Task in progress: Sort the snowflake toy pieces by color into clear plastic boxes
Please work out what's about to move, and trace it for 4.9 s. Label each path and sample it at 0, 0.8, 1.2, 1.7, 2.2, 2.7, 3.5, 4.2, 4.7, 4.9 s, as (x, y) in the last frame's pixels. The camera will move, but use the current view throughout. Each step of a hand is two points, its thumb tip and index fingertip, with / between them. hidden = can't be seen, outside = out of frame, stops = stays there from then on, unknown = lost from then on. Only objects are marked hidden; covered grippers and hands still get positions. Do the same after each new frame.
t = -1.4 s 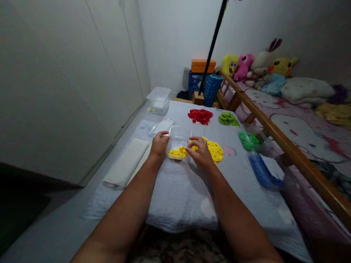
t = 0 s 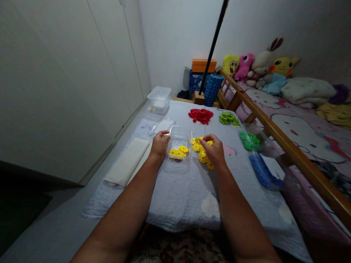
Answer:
yellow snowflake piece: hidden hidden hidden (198, 145) (200, 140) (186, 147) hidden hidden hidden hidden
yellow snowflake piece: hidden hidden hidden hidden hidden hidden (200, 146) (201, 142) (186, 146) (185, 148)
right hand: (200, 140)/(202, 142) (187, 146)/(184, 145) (200, 145)/(198, 142) (198, 147)/(196, 144) (201, 140)/(200, 141) (187, 148)/(186, 147) (200, 147)/(200, 143) (201, 142)/(201, 143) (186, 146)/(186, 147) (186, 147)/(184, 148)

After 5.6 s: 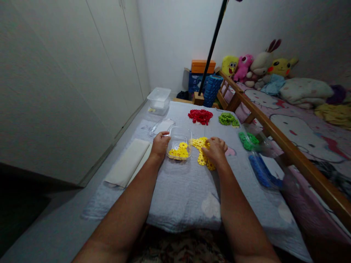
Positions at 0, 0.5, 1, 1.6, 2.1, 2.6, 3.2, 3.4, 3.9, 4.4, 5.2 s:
yellow snowflake piece: hidden (198, 144) (200, 138) (185, 148) hidden hidden hidden hidden hidden hidden hidden
yellow snowflake piece: hidden hidden hidden hidden hidden hidden hidden (194, 146) (200, 141) (186, 144) hidden
right hand: (204, 148)/(204, 144) (199, 146)/(200, 143) (200, 142)/(202, 137) (186, 150)/(186, 144) (196, 145)/(192, 141) (195, 145)/(193, 145) (194, 146)/(193, 143) (195, 147)/(194, 143) (201, 142)/(200, 142) (187, 144)/(185, 144) (205, 142)/(204, 137)

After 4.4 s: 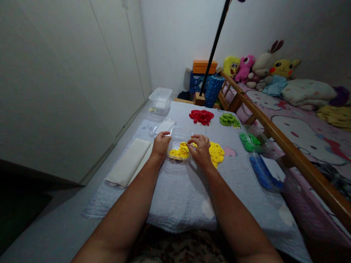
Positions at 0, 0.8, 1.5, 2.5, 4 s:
right hand: (188, 144)/(186, 145) (206, 142)/(205, 137) (203, 144)/(202, 143) (203, 138)/(201, 140) (197, 146)/(197, 144)

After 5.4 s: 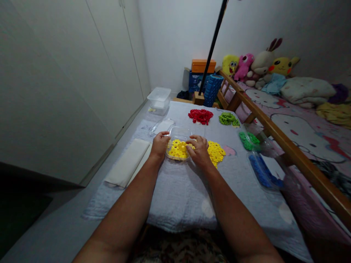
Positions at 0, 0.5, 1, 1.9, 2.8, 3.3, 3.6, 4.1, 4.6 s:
yellow snowflake piece: hidden hidden (194, 145) (186, 146) hidden hidden hidden hidden hidden
right hand: (188, 146)/(185, 144) (196, 146)/(194, 143) (195, 145)/(192, 146) (188, 146)/(185, 146) (199, 162)/(204, 146) (196, 152)/(201, 139) (197, 148)/(202, 137) (199, 153)/(201, 148) (199, 155)/(201, 149)

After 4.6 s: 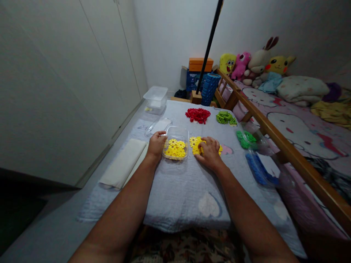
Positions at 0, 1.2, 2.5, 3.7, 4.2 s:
yellow snowflake piece: (200, 149) (177, 144) hidden hidden hidden
right hand: (196, 154)/(198, 149) (177, 144)/(176, 146) (200, 143)/(201, 145) (201, 143)/(198, 141) (199, 151)/(200, 141)

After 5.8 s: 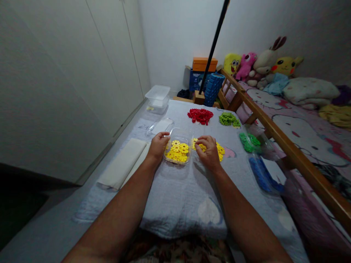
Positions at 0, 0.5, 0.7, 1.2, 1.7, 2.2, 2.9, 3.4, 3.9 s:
yellow snowflake piece: hidden hidden (206, 146) (202, 141) (188, 145) hidden hidden hidden hidden
yellow snowflake piece: hidden hidden hidden hidden hidden (215, 144) (215, 148) (192, 143) (184, 148)
right hand: (197, 145)/(195, 146) (204, 148)/(205, 144) (205, 147)/(204, 144) (204, 142)/(201, 142) (190, 146)/(187, 147) (214, 143)/(212, 140) (217, 149)/(213, 148) (194, 143)/(191, 144) (186, 148)/(183, 149)

